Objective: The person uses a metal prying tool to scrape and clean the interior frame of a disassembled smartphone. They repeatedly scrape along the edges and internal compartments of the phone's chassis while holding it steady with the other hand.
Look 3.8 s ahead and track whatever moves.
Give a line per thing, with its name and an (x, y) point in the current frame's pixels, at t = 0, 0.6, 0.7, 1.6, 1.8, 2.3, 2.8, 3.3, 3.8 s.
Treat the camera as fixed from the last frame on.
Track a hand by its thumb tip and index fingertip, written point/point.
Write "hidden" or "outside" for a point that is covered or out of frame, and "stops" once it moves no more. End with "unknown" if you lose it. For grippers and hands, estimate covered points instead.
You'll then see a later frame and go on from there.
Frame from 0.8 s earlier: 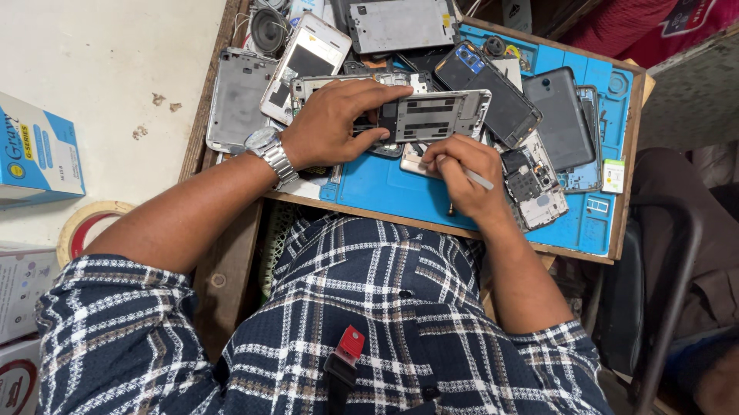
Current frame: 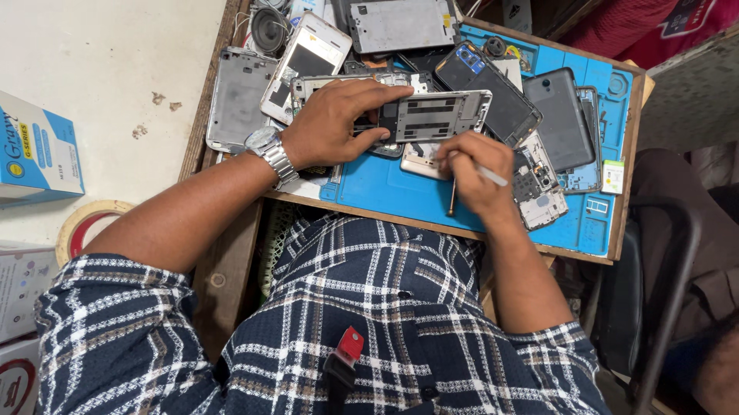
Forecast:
metal prying tool: (471, 168) (497, 166) (492, 166) (477, 169) (489, 166) (497, 164) (490, 167) (489, 169) (480, 172)
right hand: (461, 152)/(444, 154) (481, 147)/(463, 149) (480, 149)/(462, 151) (469, 152)/(451, 155) (480, 148)/(462, 151) (487, 149)/(471, 152) (484, 151)/(468, 154) (480, 152)/(465, 157) (478, 154)/(464, 158)

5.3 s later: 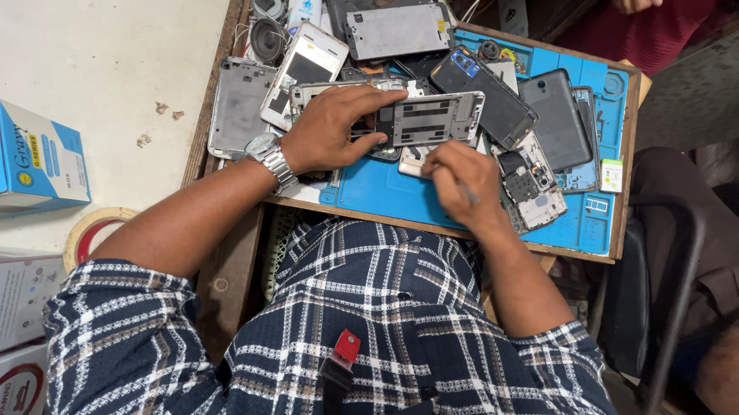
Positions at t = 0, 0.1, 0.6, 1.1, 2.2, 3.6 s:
metal prying tool: (451, 179) (447, 177) (446, 179) (448, 179) (437, 170) (463, 175)
right hand: (448, 164)/(434, 167) (443, 164)/(431, 168) (441, 165)/(429, 169) (445, 166)/(432, 170) (432, 159)/(421, 157) (458, 158)/(448, 163)

